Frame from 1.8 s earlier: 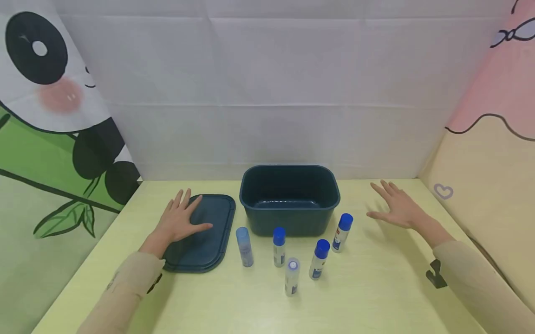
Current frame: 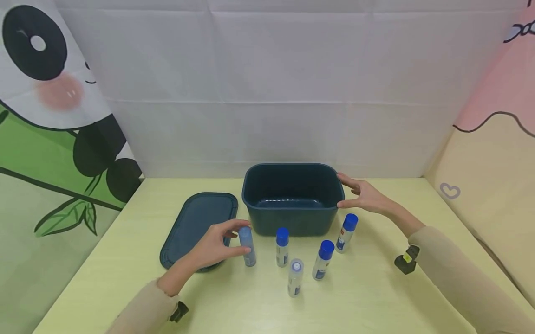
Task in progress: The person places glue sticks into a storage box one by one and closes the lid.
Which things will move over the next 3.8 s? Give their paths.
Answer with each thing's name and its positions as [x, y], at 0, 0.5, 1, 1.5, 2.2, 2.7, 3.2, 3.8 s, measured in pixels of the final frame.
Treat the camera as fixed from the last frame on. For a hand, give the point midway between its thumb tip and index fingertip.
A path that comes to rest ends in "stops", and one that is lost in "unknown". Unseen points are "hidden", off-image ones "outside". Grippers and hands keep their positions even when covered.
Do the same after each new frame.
light blue glue stick: [247, 247] [248, 247] [241, 226] [256, 177] [269, 188] stops
left hand: [243, 236] [243, 236] [236, 213] [251, 161] [265, 180] [265, 182] [267, 185] [265, 178]

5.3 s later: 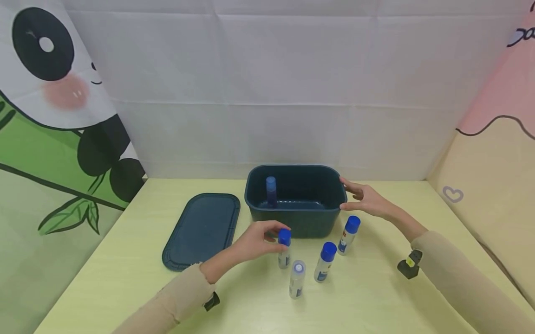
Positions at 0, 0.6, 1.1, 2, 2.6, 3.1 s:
white glue stick with blue cap: [284, 249] [278, 226] [274, 180] [272, 201] stops
left hand: [281, 238] [275, 216] [270, 167] [267, 200] [267, 202] [268, 197]

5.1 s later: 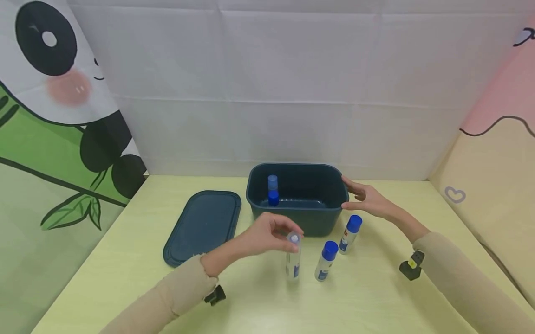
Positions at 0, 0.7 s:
white glue stick with clear top: [293, 256] [292, 177]
left hand: [292, 240] [289, 162]

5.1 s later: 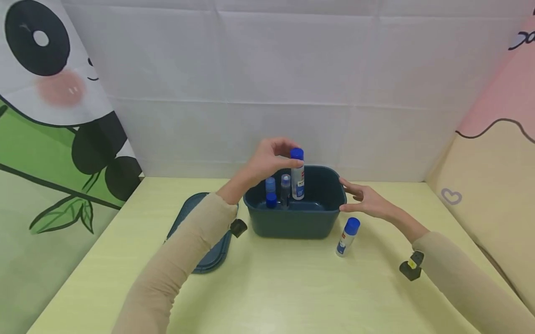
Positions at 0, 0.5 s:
white glue stick with blue cap: [298, 173] [301, 185]
left hand: [295, 158] [298, 174]

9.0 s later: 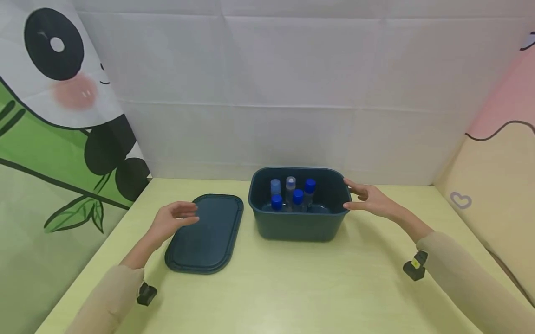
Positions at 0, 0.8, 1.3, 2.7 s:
left hand: [191, 211] [176, 232] [173, 233] unknown

